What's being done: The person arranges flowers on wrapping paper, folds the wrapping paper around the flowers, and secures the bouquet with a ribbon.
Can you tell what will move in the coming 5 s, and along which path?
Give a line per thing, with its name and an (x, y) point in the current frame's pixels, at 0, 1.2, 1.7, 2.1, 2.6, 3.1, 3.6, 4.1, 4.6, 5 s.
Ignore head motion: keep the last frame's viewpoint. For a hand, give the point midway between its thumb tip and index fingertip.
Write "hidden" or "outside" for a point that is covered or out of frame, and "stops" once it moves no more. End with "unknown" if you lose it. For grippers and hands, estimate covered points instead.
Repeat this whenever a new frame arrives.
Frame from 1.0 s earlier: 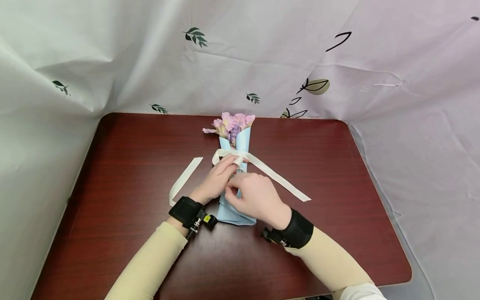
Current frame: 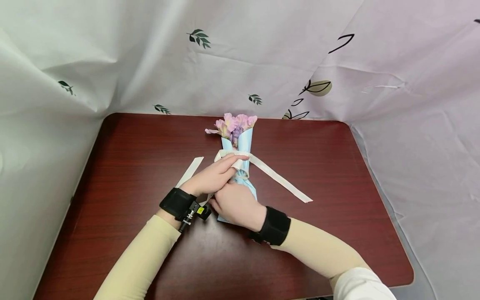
cream ribbon: (236, 166) (232, 169) (232, 169) (232, 169) (232, 170) (231, 169) (229, 175) stops
left hand: (245, 164) (225, 154) (216, 160) (218, 165) (210, 157) (190, 159) (220, 197) (240, 167) stops
right hand: (218, 199) (244, 168) (244, 170) (247, 169) (251, 168) (252, 166) (249, 166) (244, 165) (243, 172) (226, 195)

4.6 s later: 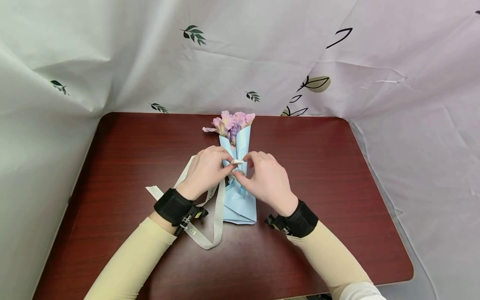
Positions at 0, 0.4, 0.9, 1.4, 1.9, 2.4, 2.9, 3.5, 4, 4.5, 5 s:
right hand: (240, 171) (224, 194) (224, 193) (225, 189) (238, 185) (250, 182) (264, 176) (250, 178) (244, 175) (245, 173) (245, 171)

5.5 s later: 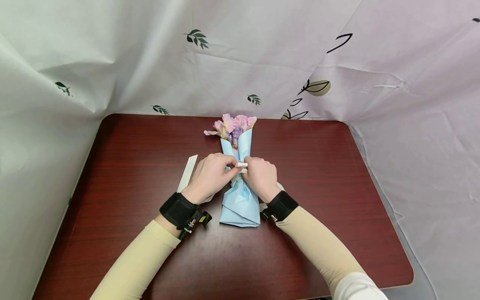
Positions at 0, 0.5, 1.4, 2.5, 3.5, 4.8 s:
left hand: (241, 170) (241, 170) (241, 168) (239, 158) (235, 167) (224, 171)
right hand: (248, 170) (246, 172) (244, 168) (251, 172) (255, 168) (254, 178)

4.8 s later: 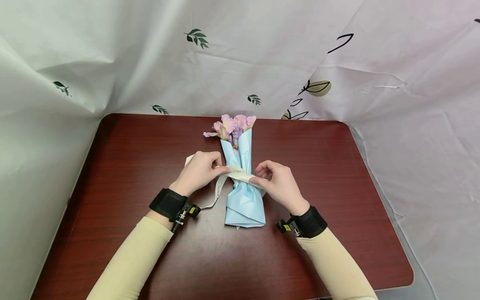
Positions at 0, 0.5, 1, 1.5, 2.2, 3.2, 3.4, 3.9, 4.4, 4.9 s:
left hand: (224, 172) (224, 172) (223, 171) (219, 166) (216, 173) (214, 173) (213, 173) (214, 168) (209, 174) (202, 177)
right hand: (254, 178) (259, 185) (261, 184) (264, 172) (265, 175) (269, 183) (274, 187) (275, 179) (280, 184) (286, 188)

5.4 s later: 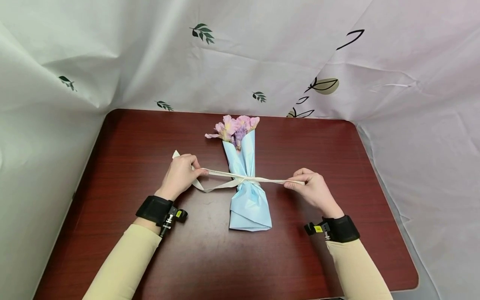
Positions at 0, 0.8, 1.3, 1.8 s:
left hand: (203, 174) (201, 175) (206, 161) (201, 167)
right hand: (287, 185) (302, 187) (300, 179) (292, 182)

